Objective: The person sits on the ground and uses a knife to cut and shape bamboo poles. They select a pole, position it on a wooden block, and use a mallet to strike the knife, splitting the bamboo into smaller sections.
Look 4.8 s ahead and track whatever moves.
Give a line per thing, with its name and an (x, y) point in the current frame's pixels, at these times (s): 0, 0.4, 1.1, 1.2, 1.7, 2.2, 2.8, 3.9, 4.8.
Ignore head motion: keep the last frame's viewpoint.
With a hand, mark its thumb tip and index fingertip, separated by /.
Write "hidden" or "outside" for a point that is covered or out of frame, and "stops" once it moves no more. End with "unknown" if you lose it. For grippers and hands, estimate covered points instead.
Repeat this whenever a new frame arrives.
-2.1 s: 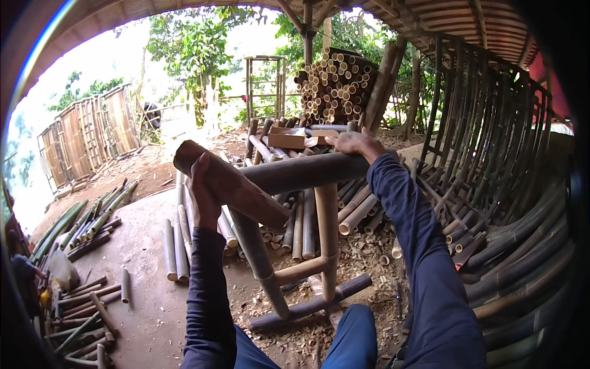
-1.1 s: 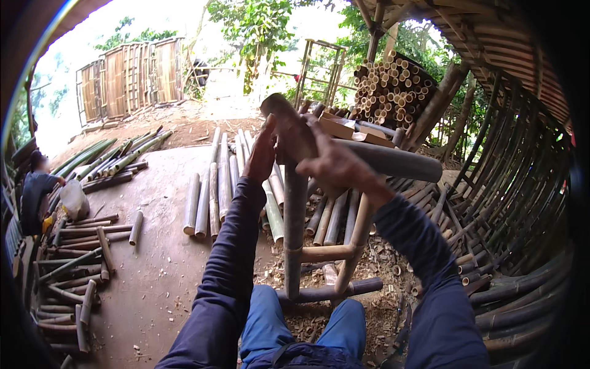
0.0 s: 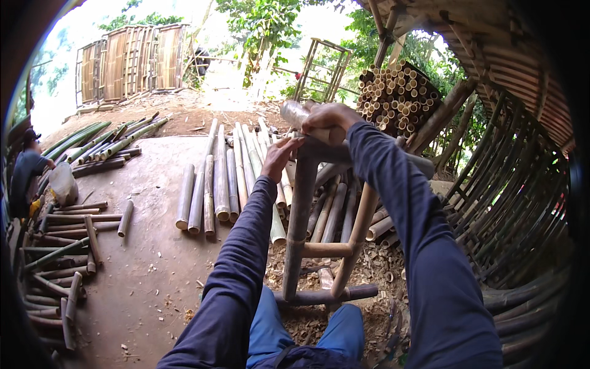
thick wooden mallet club: (312, 123) (318, 96) (410, 174) (423, 228) (369, 322) (383, 317) stops
joined bamboo frame: (327, 221) (329, 220) (325, 220) (330, 223) (332, 222) (342, 225) (331, 226) (337, 222) (311, 247)
left hand: (301, 138)/(303, 143) (297, 141)/(297, 143) (275, 139)/(282, 133) (280, 140)/(286, 134) (287, 135)/(288, 134) (300, 140)/(299, 139) (302, 261)/(294, 244) (345, 211)/(346, 195) (321, 253)/(313, 241)
right hand: (307, 119)/(312, 98) (305, 108)/(310, 94) (385, 198)/(402, 162) (400, 250)/(420, 235) (374, 312)/(386, 311) (414, 96)/(411, 95) (374, 149)/(368, 140) (417, 235)/(428, 224) (308, 247)/(311, 233)

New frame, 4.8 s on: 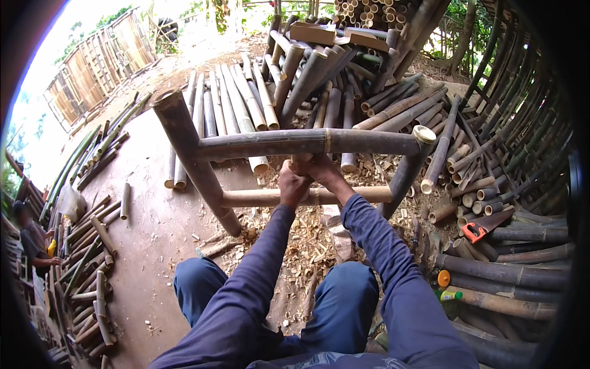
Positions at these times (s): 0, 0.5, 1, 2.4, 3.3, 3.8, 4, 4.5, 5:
left hand: (314, 172)/(303, 160) (323, 174)/(319, 169) (322, 172)/(316, 163) (316, 177)/(313, 169) (183, 86)/(186, 85) (176, 88)/(175, 99) (187, 89)/(185, 99) stops
right hand: (290, 168)/(296, 151) (295, 168)/(300, 158) (297, 166)/(300, 151) (292, 158)/(297, 150) (287, 163)/(292, 149) (381, 267)/(360, 256) outside/(445, 356) unknown

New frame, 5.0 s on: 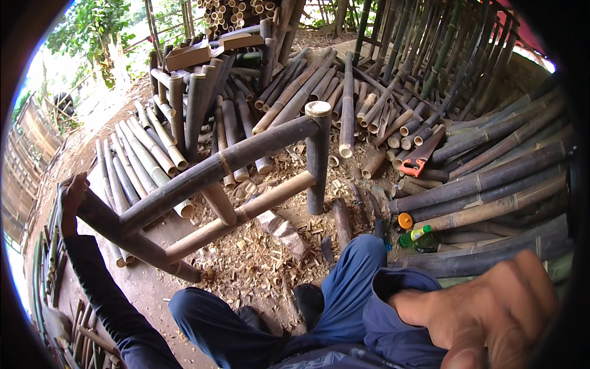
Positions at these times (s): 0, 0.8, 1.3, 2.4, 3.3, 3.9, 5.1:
joined bamboo frame: (217, 197) (221, 200) (217, 203) (335, 132) (421, 138) (437, 117) (428, 145)
left hand: (81, 173)/(84, 185) (86, 173)/(88, 182) (72, 183)/(73, 194) (40, 227)/(41, 203) (367, 198)/(345, 182) (402, 125)/(384, 114) (220, 228)/(221, 217)
right hand: (430, 363)/(475, 306) (380, 297)/(313, 332) (235, 205)/(233, 202) (349, 46)/(323, 52) (435, 95)/(429, 97) (400, 105)/(390, 105) (448, 98)/(457, 100)

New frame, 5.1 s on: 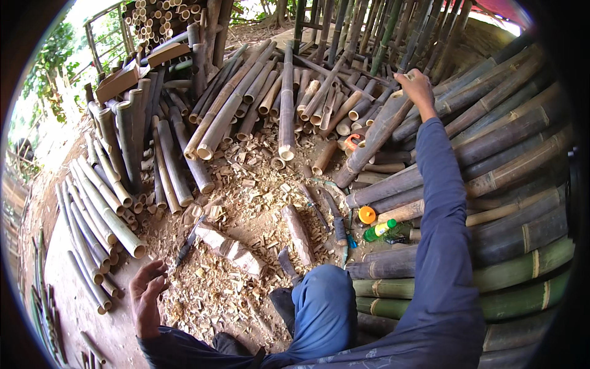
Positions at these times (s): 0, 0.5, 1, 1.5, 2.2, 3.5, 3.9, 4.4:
joined bamboo frame: (378, 134) (377, 135) (382, 132) (375, 137) (387, 131) (394, 136) stops
left hand: (159, 279)/(160, 264) (166, 285)/(163, 273) (184, 293)/(177, 276) (193, 290)/(184, 273) (187, 309)/(177, 288) (195, 304)/(187, 287) (190, 310)/(182, 294) (183, 316)/(177, 301)
right hand: (397, 75)/(408, 76) (418, 92)/(424, 93) (417, 90)/(428, 85) (413, 122)/(417, 87) (373, 143)/(369, 130) (264, 259)/(264, 256) (314, 173)/(313, 177) (344, 139)/(345, 141)

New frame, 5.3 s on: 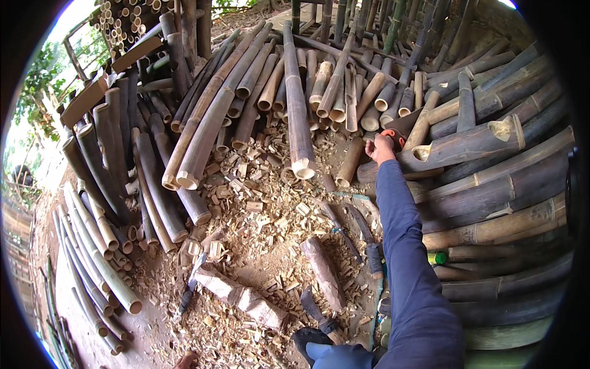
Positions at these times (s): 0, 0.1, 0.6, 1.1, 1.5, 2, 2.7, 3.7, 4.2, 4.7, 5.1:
hand saw with orange handle: (399, 130) (404, 127) (321, 78) (263, 97) (275, 115) stops
short thick dark bamboo pole: (159, 186) (159, 186) (159, 186) (159, 186) (159, 186) (159, 186) (159, 186) (159, 186) (154, 186) (158, 287) (212, 336)
notched wooden block: (241, 296) (241, 296) (241, 296) (241, 296) (241, 296) (241, 296) (241, 296) (225, 300) (217, 295) outside outside
left hand: outside/(196, 355) outside/(197, 355) outside/(198, 356) outside/(194, 360) outside outside outside (180, 291)/(176, 289) (185, 225)/(170, 222) (236, 357)/(231, 324) (208, 341)/(149, 321)
right hand: (378, 132)/(377, 134) (376, 133)/(377, 135) (317, 97)/(320, 95) (267, 112)/(273, 96) (248, 153)/(247, 138) (266, 313)/(270, 286) (347, 329)/(354, 323) (260, 306)/(266, 275) (257, 311)/(263, 284) (235, 287)/(229, 279) (249, 324)/(242, 327)

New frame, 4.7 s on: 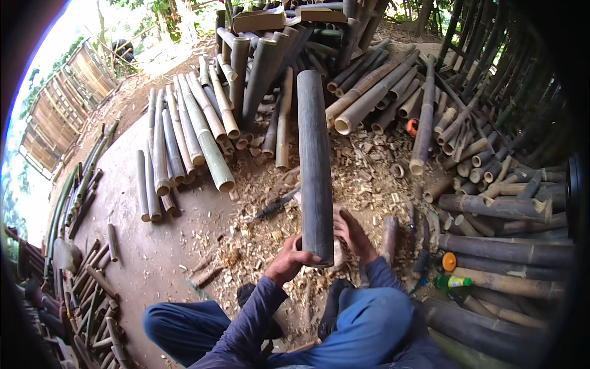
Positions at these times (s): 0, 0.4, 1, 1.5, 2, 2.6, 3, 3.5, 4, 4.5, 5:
short thick dark bamboo pole: (315, 168) (341, 223) (325, 227) (311, 251) (312, 266) (319, 270) (317, 272) (322, 275) (319, 274) (317, 273) (314, 267)
notched wooden block: (336, 247) (336, 247) (315, 223) (313, 218) (316, 224) (316, 224) (316, 224) (316, 224) (316, 224) (320, 217) (317, 215)
left hand: (316, 258)/(322, 235) (306, 233)/(290, 185) (321, 260)/(316, 240) (320, 267)/(317, 253) (318, 274)/(317, 263) (329, 285)/(314, 275) (328, 288)/(320, 278) (325, 292)/(320, 286) (321, 198)/(322, 201) (301, 202)/(294, 202) (291, 227)/(295, 205)
right hand: (343, 211)/(328, 209) (375, 218)/(346, 231) (323, 262)/(338, 244) (352, 235)/(348, 209) (391, 265)/(406, 260) (372, 264)/(388, 252) (330, 268)/(333, 266) (317, 270)/(334, 260) (312, 276)/(331, 259) (312, 272)/(332, 259) (309, 268)/(330, 255)

